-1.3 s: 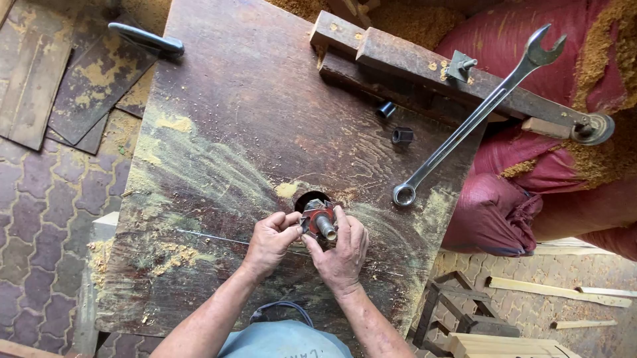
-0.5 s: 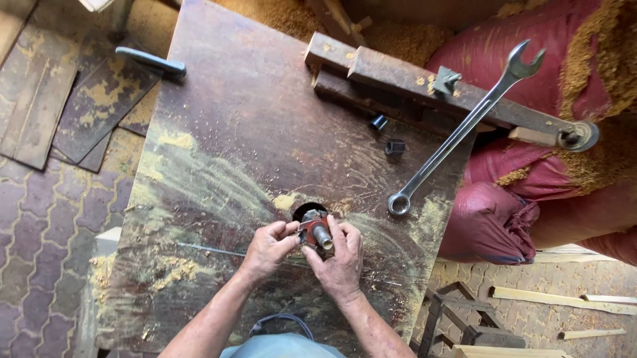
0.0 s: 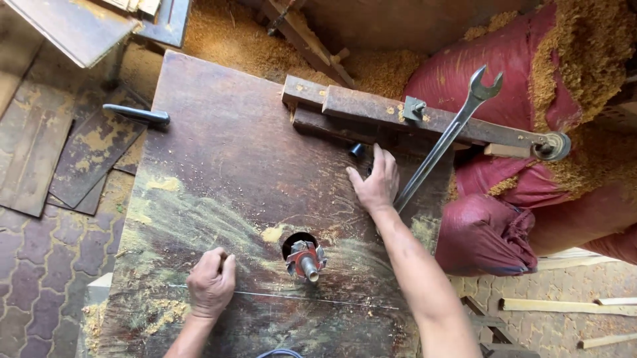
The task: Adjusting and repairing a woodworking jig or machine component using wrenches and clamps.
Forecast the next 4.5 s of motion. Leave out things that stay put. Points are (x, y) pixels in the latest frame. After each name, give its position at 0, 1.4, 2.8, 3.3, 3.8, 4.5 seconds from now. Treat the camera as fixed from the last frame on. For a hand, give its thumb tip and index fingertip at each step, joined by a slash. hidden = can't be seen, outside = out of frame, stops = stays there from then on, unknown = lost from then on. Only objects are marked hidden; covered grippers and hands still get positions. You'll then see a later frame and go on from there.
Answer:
long dark hex nut: hidden (349, 296) (313, 282) (337, 277) (307, 288) (295, 287)
left hand: (229, 255)/(229, 256) (191, 331)/(184, 336) (191, 330)/(173, 328) (187, 331)/(173, 326) (187, 329)/(171, 326) outside
right hand: (349, 170)/(378, 145) (334, 256)/(339, 257) (314, 287)/(318, 250) (340, 277)/(345, 249) (304, 289)/(321, 251) (293, 288)/(299, 270)

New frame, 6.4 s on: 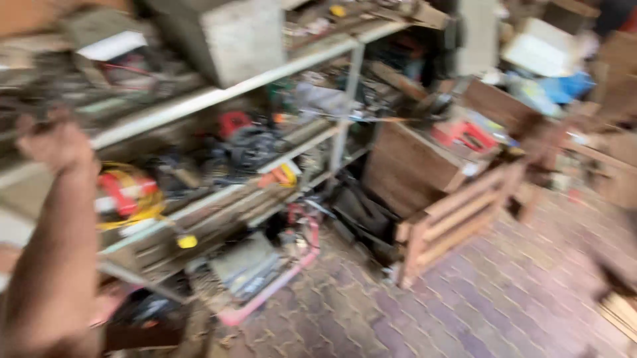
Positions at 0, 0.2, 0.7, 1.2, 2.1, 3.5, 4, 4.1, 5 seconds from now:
left hand: (82, 117)/(72, 119) (312, 261)/(307, 260) outside outside outside outside outside outside outside
right hand: (508, 354)/(508, 343) outside outside outside outside outside outside outside outside

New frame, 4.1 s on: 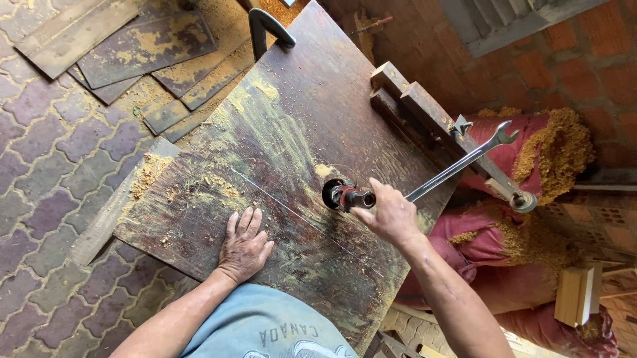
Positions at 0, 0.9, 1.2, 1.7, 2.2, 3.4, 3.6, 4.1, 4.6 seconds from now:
left hand: (271, 243)/(262, 235) (370, 210)/(363, 206) (363, 205)/(358, 204) (373, 205)/(351, 203) (363, 205)/(354, 206) (361, 203)/(346, 205) (367, 204)/(346, 203) (363, 211)/(363, 215) (358, 199)/(340, 199)
right hand: (359, 210)/(371, 188) (375, 200)/(367, 200) (370, 206)/(367, 195) (360, 212)/(366, 196) (368, 209)/(368, 199) (352, 204)/(356, 195) (351, 203)/(354, 195) stops

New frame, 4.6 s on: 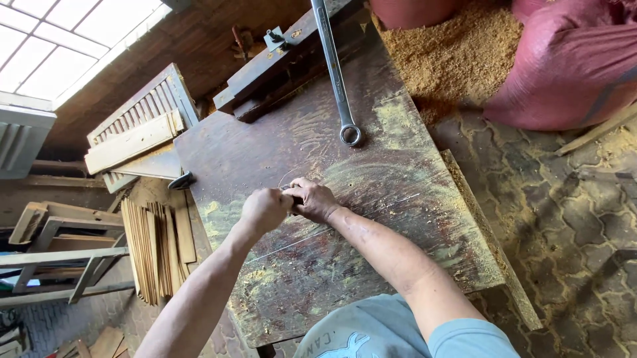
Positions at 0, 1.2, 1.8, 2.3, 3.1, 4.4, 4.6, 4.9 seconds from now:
left hand: (287, 196)/(280, 212) (284, 196)/(280, 216) (285, 198)/(285, 216) (298, 203)/(281, 205) (289, 206)/(282, 210) (298, 201)/(299, 201) (273, 184)/(271, 195) (286, 236)/(291, 242)
right hand: (284, 207)/(285, 196) (283, 208)/(283, 197) (284, 207)/(283, 195) (285, 208)/(285, 199) (288, 210)/(284, 195) (305, 211)/(298, 196) (297, 213)/(290, 190) (298, 215)/(298, 191)

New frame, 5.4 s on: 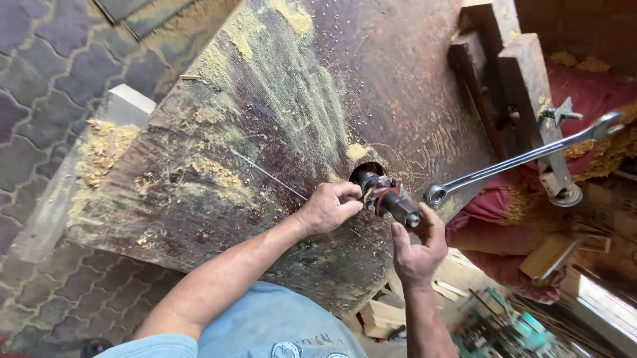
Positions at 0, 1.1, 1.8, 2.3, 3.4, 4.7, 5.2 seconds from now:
left hand: (359, 206)/(360, 201) (365, 194)/(364, 200) (365, 190)/(364, 196) (366, 191)/(370, 195) (368, 192)/(372, 193) stops
right hand: (393, 223)/(421, 205) (404, 181)/(401, 176) (402, 177)/(403, 173) (409, 177)/(405, 178) (405, 183)/(401, 183) (406, 180)/(402, 177) (409, 180)/(397, 167)

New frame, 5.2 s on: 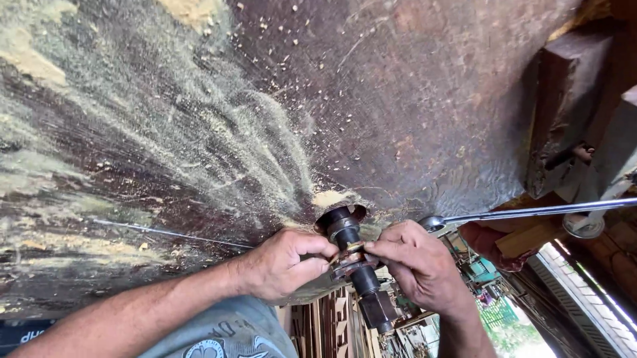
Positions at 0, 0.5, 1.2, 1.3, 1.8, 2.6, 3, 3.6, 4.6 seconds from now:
long dark hex nut: (376, 308) (376, 308) (376, 308) (373, 313) (376, 320) (380, 314) (380, 314) (380, 314) outside
left hand: (323, 268)/(334, 265) (326, 269)/(336, 265) (324, 272)/(337, 267) (325, 273)/(339, 268) (321, 270)/(328, 267) (319, 273)/(326, 269) (324, 273)/(330, 270) (319, 266)/(314, 266) (327, 267)/(315, 272)
right hand: (385, 257)/(370, 244) (380, 259)/(372, 247) (376, 348)/(403, 308) (376, 343)/(384, 316) (362, 343)/(394, 325) (396, 269)/(389, 246) (384, 267)/(375, 260) (421, 312)/(426, 289) outside/(402, 352)

